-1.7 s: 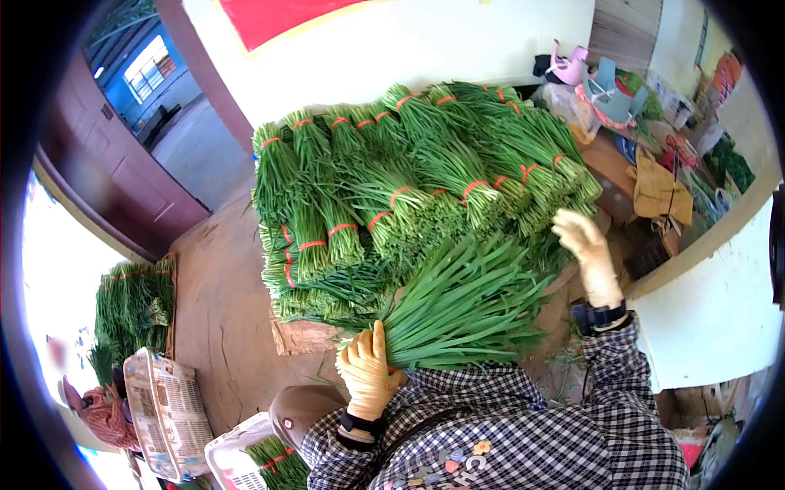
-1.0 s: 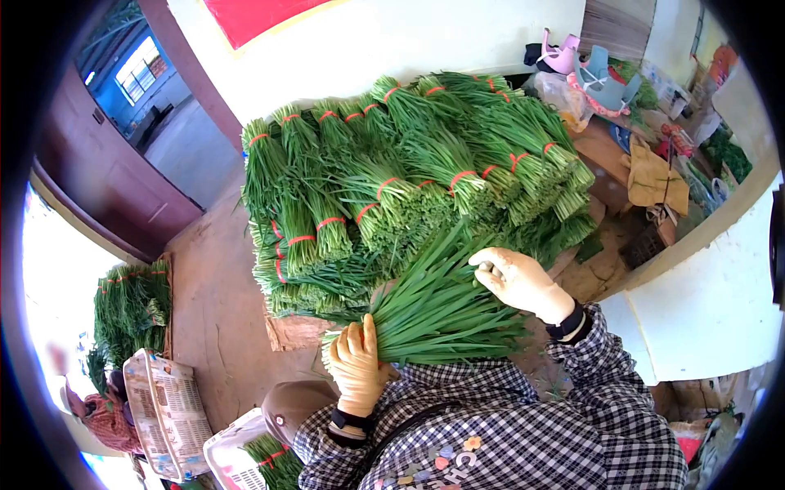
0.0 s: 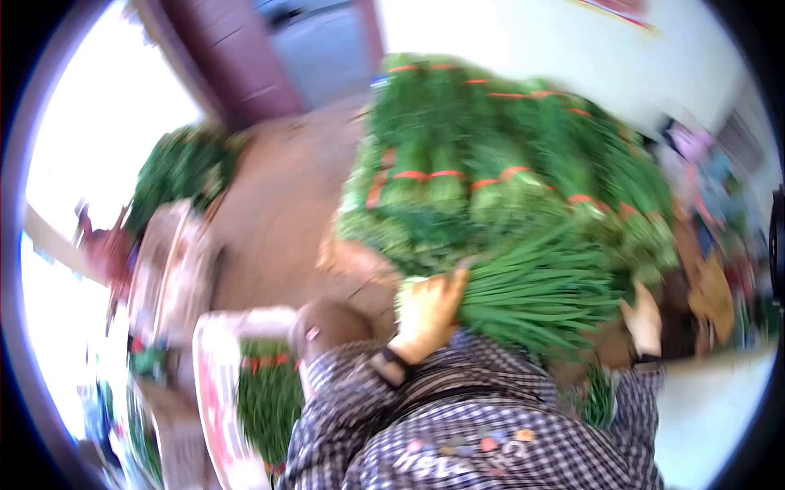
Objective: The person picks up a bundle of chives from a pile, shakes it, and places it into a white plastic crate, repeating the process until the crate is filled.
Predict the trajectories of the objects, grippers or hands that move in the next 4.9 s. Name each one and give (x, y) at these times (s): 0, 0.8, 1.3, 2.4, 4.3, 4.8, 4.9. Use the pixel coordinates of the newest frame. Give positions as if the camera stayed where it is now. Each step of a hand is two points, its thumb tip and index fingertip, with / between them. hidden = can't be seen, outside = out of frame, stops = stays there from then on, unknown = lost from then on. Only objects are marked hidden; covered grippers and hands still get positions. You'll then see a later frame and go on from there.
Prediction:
chive bundle with red band: (515, 294) (319, 310) (216, 367) (272, 443) hidden hidden hidden
chive bundle with red band: (569, 171) hidden hidden hidden (569, 172) (577, 181) (581, 186)
left hand: (449, 314)/(460, 267) (349, 373)/(331, 321) (241, 428)/(229, 433) (278, 446)/(271, 454) (260, 313)/(245, 293) (343, 295)/(340, 269) (363, 284)/(360, 257)
right hand: (624, 299)/(632, 279) (331, 345)/(296, 354) (245, 378)/(196, 378) (271, 436)/(256, 435) (568, 211)/(598, 188) (586, 215)/(592, 210) (599, 241)/(594, 230)

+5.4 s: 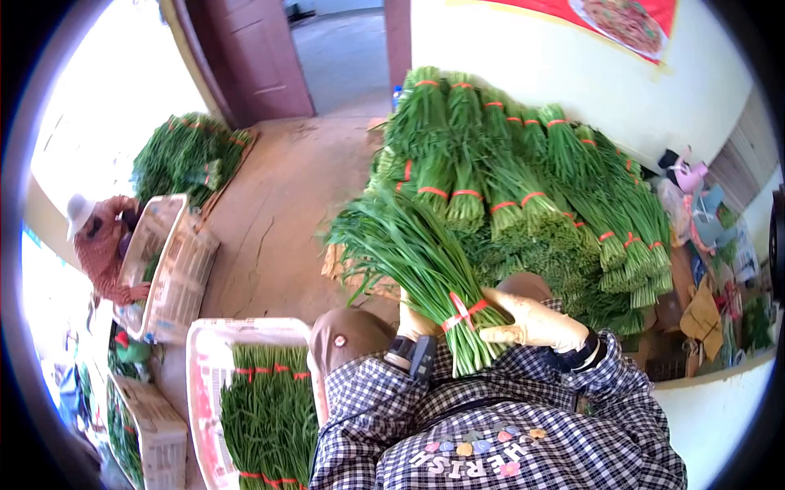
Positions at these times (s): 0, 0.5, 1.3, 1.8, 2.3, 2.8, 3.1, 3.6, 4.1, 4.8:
chive bundle with red band: (423, 269) (367, 261) (381, 252) (414, 233) (476, 254) (495, 265) (501, 271) (457, 240) (247, 313) (288, 459)
left hand: (402, 272)/(433, 261) (351, 277)/(375, 261) (381, 273)/(396, 260) (413, 280)/(409, 265) (456, 297)/(433, 260) (451, 306)/(454, 267) (465, 316)/(464, 269) (461, 312)/(435, 262) (307, 315)/(303, 292) (302, 463)/(243, 439)
right hand: (483, 334)/(477, 290) (437, 335)/(443, 331) (434, 286)/(448, 233) (437, 256)/(435, 234) (448, 266)/(444, 239) (452, 269)/(449, 243) (455, 267)/(451, 242) (451, 239)/(443, 208) (344, 325)/(283, 261) (297, 440)/(286, 435)

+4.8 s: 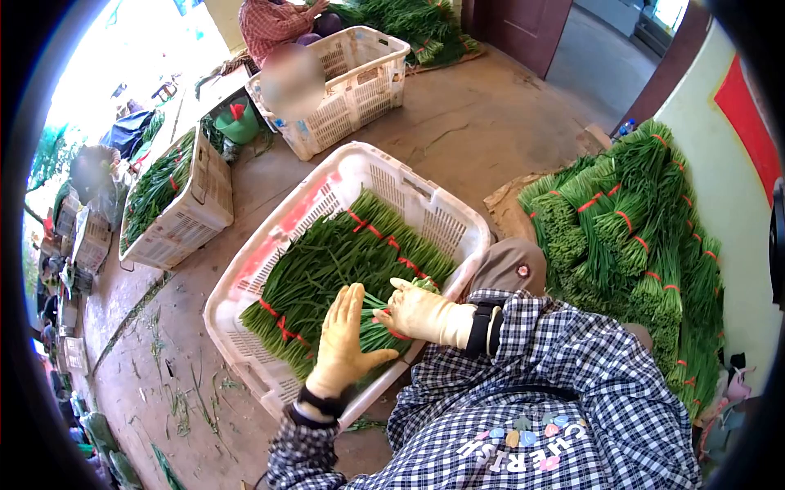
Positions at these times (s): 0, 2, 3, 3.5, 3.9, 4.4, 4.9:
chive bundle with red band: hidden (677, 275) (606, 244) (595, 228) (598, 219) (671, 270) (686, 257)
left hand: (391, 347)/(358, 283) (498, 247)/(483, 218) (601, 260)/(614, 270) (589, 259)/(599, 261) (584, 273)/(581, 262) (632, 266)/(633, 276) (646, 291)/(642, 297)
right hand: (394, 320)/(383, 308) (668, 297)/(683, 300) (644, 291)/(648, 273) (613, 253)/(613, 250) (633, 282)/(655, 249) (654, 308)/(644, 296) (672, 323)/(680, 316)

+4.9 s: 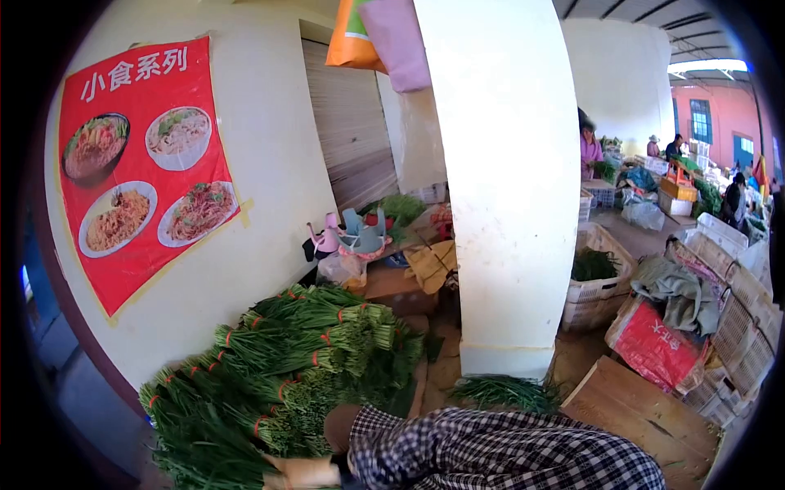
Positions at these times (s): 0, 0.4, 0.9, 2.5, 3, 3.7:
chive bundle with red band: (215, 459) (211, 455) (231, 483) hidden hidden hidden
right hand: (267, 472)/(263, 442) (247, 478)/(236, 432) (262, 487)/(249, 478) outside outside outside

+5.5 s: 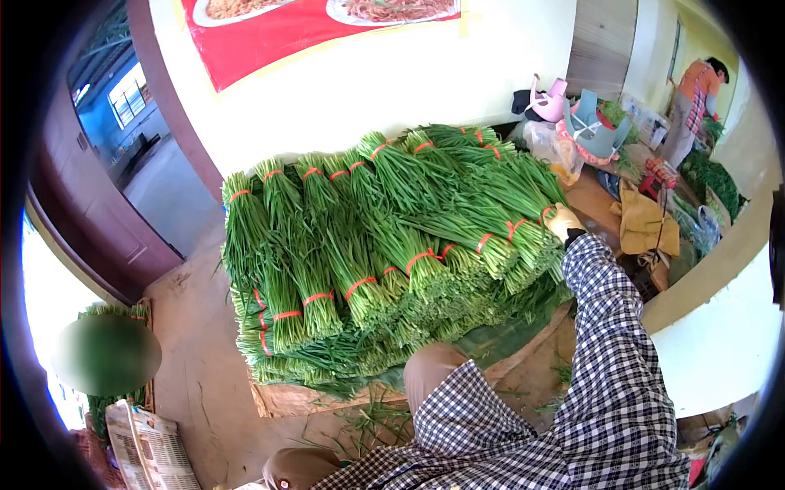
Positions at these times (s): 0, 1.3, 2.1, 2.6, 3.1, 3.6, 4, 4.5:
chive bundle with red band: (530, 194) (355, 362) (277, 396) (288, 374) (293, 377) (304, 387) (224, 488) outside
left hand: outside/(222, 489) (334, 400)/(369, 380) (267, 427)/(278, 406) (299, 424)/(291, 408) (289, 429)/(284, 408) (304, 436)/(253, 419) outside outside
right hand: (546, 216)/(557, 202) (431, 434)/(420, 412) (327, 463)/(318, 453) (288, 429)/(271, 370) (294, 403)/(307, 339) (323, 418)/(328, 423) outside/(244, 489) (283, 477)/(287, 465)

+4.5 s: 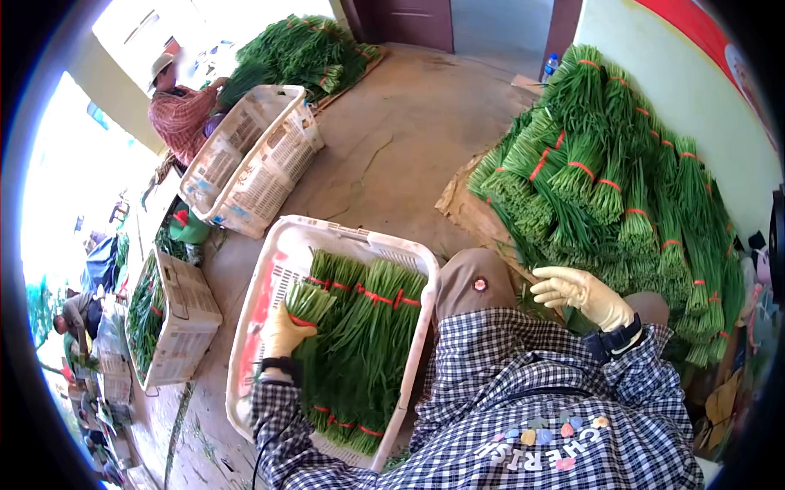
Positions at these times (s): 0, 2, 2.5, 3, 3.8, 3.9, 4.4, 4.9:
chive bundle with red band: (313, 343) hidden hidden (341, 318) stops
chive bundle with red band: hidden hidden (754, 341) (631, 262) (596, 214) (597, 214) (608, 220) (672, 305)

